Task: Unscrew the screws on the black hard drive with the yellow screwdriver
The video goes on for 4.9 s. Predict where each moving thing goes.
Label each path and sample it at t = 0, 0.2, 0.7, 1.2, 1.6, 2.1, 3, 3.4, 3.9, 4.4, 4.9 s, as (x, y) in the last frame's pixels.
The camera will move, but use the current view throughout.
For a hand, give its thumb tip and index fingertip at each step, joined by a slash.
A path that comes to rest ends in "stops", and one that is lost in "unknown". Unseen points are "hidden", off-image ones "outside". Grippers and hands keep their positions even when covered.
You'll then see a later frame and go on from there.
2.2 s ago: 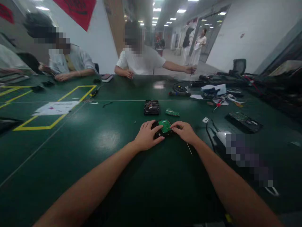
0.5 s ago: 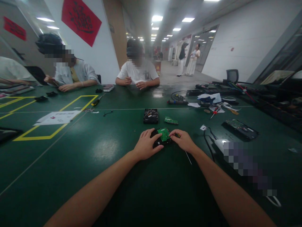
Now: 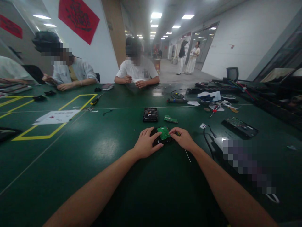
yellow and black screwdriver: (185, 150) (186, 150) (185, 149) (181, 140) (178, 130) (186, 125) (182, 122) (183, 122) (180, 122) (182, 123) (183, 123)
right hand: (171, 134)/(170, 134) (171, 135)/(169, 135) (172, 133)/(171, 132) (179, 130)/(176, 124) (175, 126)/(180, 122) (181, 123)/(186, 116) (179, 126)/(185, 113) (181, 125)/(187, 113) (177, 126)/(186, 114) (178, 127)/(188, 116) (179, 128)/(189, 116)

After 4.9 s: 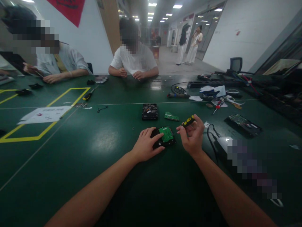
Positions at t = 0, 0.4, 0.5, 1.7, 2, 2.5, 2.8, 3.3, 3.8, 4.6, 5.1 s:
yellow and black screwdriver: (186, 124) (183, 124) (184, 123) (180, 125) stops
right hand: (181, 128)/(193, 116) (180, 128)/(191, 115) (180, 128)/(190, 115) (177, 130)/(186, 116) stops

